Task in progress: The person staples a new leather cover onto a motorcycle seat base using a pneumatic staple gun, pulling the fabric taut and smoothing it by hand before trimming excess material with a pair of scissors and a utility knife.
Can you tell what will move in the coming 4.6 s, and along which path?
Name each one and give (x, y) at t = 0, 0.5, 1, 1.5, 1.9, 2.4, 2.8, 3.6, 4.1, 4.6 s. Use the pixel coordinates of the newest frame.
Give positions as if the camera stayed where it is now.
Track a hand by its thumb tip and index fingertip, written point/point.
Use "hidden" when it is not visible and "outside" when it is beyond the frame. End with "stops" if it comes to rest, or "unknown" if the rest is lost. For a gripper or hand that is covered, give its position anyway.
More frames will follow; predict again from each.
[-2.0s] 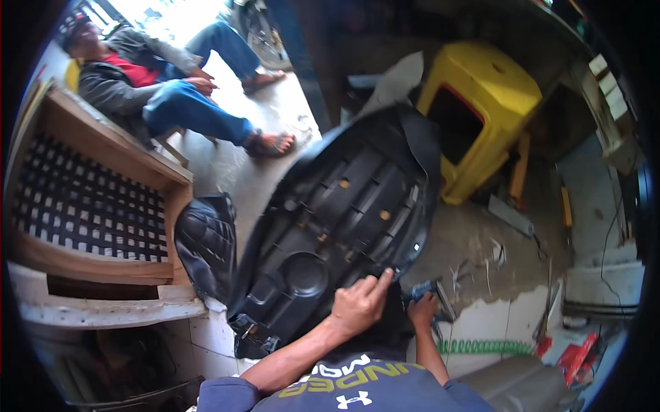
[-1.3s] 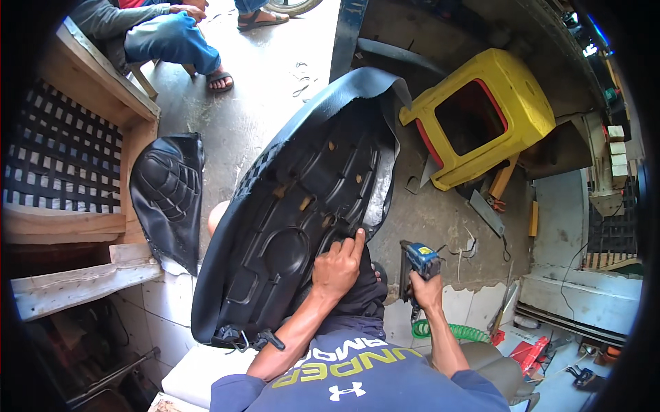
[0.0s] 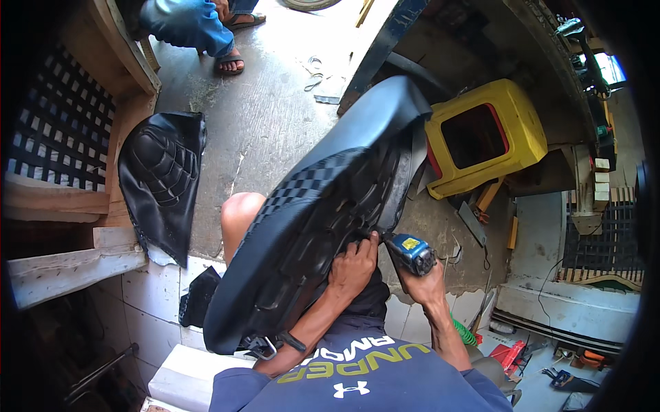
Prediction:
motorcycle seat with black leather cover: (315, 216) (315, 214) (308, 214) (349, 199) (367, 204) (399, 192) (406, 202) (398, 203) (383, 198) (380, 200)
blue pneumatic staple gun: (411, 253) (405, 262) (411, 253) (397, 281) (434, 297) stops
left hand: (365, 253)/(373, 232) (366, 250)/(372, 234) (366, 251)/(372, 234) (394, 273)/(402, 250) (439, 261)/(438, 245) (444, 270)/(431, 271) (431, 280)/(435, 279) (426, 262)/(432, 259) (392, 290)/(427, 267) (396, 293)/(423, 280)
right hand: (401, 267)/(404, 266) (395, 273)/(400, 271) (401, 270)/(404, 261) (386, 290)/(402, 279) (424, 227)/(415, 213) (452, 206)/(435, 180) (449, 214)/(434, 188) (456, 242)/(453, 218) (452, 241)/(445, 219) (445, 237)/(431, 214)

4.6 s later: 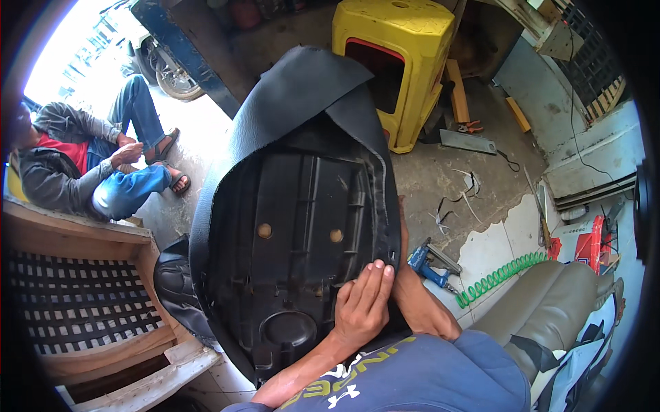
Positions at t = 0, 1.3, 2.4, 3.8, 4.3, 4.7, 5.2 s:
motorcycle seat with black leather cover: (297, 227) (280, 233) (289, 234) (292, 235) (291, 239) (293, 238) (280, 230)
blue pneumatic staple gun: (428, 263) (436, 257) (376, 227) (370, 241) (368, 244) (364, 250) (426, 210)
left hand: (374, 291)/(387, 267) (354, 255)/(352, 233) (362, 253)/(357, 229) (363, 257)/(354, 232) (354, 266)/(344, 239) (356, 266)/(347, 239) (349, 260)/(340, 235)
right hand: (401, 201)/(367, 194) (427, 273)/(436, 255) (395, 240)/(386, 216) (401, 252)/(396, 236) (400, 258)/(393, 237) (395, 261)/(396, 243) (438, 229)/(440, 221)

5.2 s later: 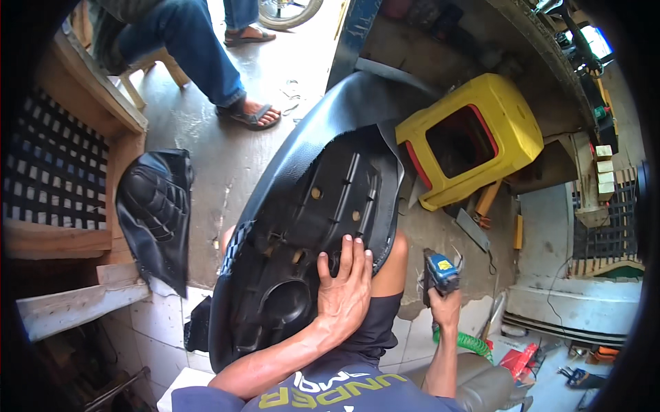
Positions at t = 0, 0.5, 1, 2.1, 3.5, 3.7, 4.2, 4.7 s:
motorcycle seat with black leather cover: (309, 216) (290, 226) (309, 227) (411, 263) (300, 270) (306, 285) (342, 271) (334, 267)
blue pneumatic staple gun: (440, 273) (400, 305) (397, 304) (411, 325) stops
left hand: (361, 281)/(366, 255) (370, 288)/(381, 254) (364, 297)/(368, 257) (349, 358)/(337, 251) (265, 206)/(267, 198) (361, 184)/(355, 212) (419, 172)/(405, 185) (410, 183)/(390, 203)
right hand: (430, 289)/(433, 283) (389, 317)/(407, 304) (382, 318)/(401, 301) (452, 210)/(445, 192) (432, 176)/(423, 167) (435, 222)/(425, 207) (412, 275)/(441, 200) (411, 207)/(422, 206)

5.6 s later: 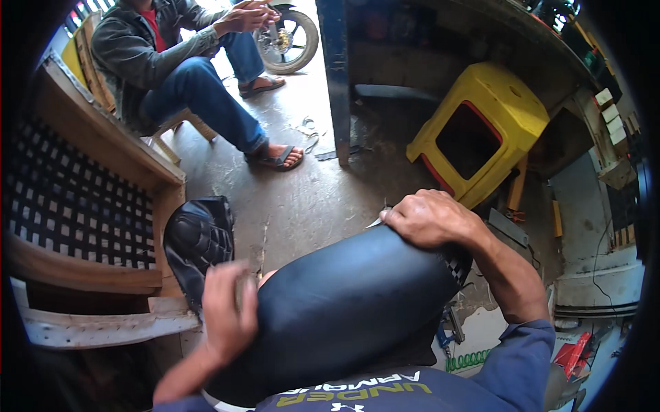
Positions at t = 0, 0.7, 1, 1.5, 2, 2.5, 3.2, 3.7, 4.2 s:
motorcycle seat with black leather cover: (345, 304) (328, 303) (327, 307) (328, 316) (332, 299) (332, 314) (316, 309) stops
left hand: (260, 287)/(253, 267) (386, 306)/(334, 260) (402, 279)/(356, 223) (383, 222)/(351, 237) (396, 209)/(376, 240) (324, 234)/(329, 226) (389, 305)/(339, 256) (394, 295)/(342, 244) (404, 274)/(354, 225)
right hand: (385, 215)/(401, 229) (375, 207)/(396, 216) (373, 208)/(391, 218) (366, 196)/(373, 199) (304, 327)/(307, 287) (371, 218)/(390, 228) (355, 207)/(381, 221) (344, 228)/(372, 228) (350, 214)/(369, 218)

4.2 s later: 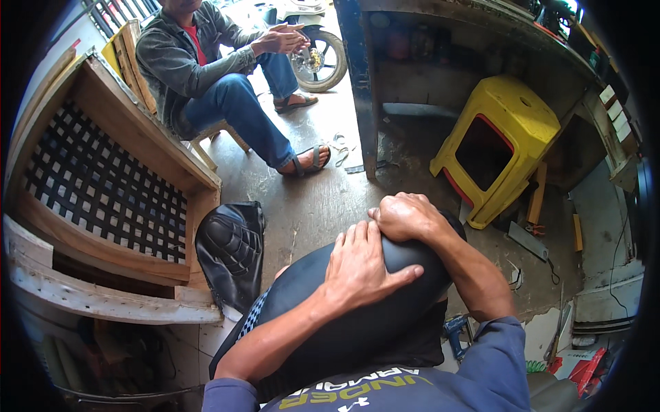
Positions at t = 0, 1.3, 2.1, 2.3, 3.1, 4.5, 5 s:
motorcycle seat with black leather cover: (338, 299) (326, 284) (321, 288) (321, 286) (336, 277) (409, 264) (340, 285)
blue pneumatic staple gun: (456, 333) (456, 333) (456, 333) (456, 333) (456, 333) (458, 327) (463, 314)
left hand: (416, 268)/(374, 225) (360, 192)/(349, 217) (361, 188)/(352, 212) (352, 191)/(349, 209) (347, 190)/(350, 207) (479, 279)/(474, 269) (420, 298)/(417, 281)
right hand: (371, 214)/(389, 220) (367, 220)/(374, 197) (340, 235)/(343, 218) (351, 224)/(350, 210) (330, 305)/(327, 283) (455, 336)/(466, 324) (456, 325)/(463, 319)

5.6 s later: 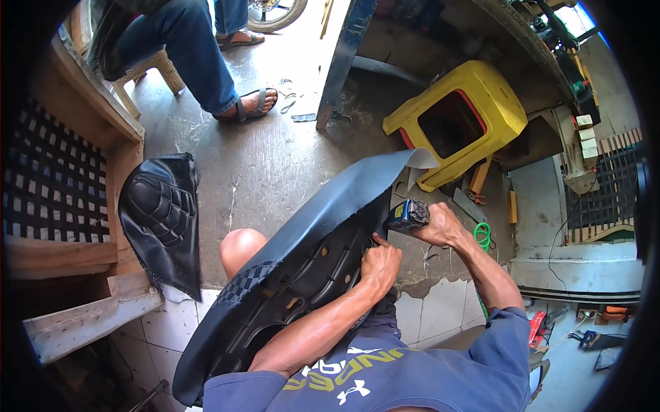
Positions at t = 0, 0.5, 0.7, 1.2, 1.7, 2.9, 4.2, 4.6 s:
blue pneumatic staple gun: (408, 215) (408, 224) (407, 225) (403, 233) (399, 243) (392, 266) (391, 288) (396, 280)
left hand: (385, 256)/(376, 232) (385, 258)/(377, 235) (385, 259)/(377, 236) (381, 275)/(374, 269) (370, 291)/(365, 283) (365, 289)/(352, 297) (360, 288)/(349, 295) (359, 288)/(351, 289)
right hand: (409, 229)/(417, 222) (408, 238)/(413, 230) (407, 240)/(414, 233) (401, 247)/(408, 241) (399, 257)/(404, 250) (397, 279)/(405, 273) (396, 300)/(402, 294) (404, 293)/(406, 284)

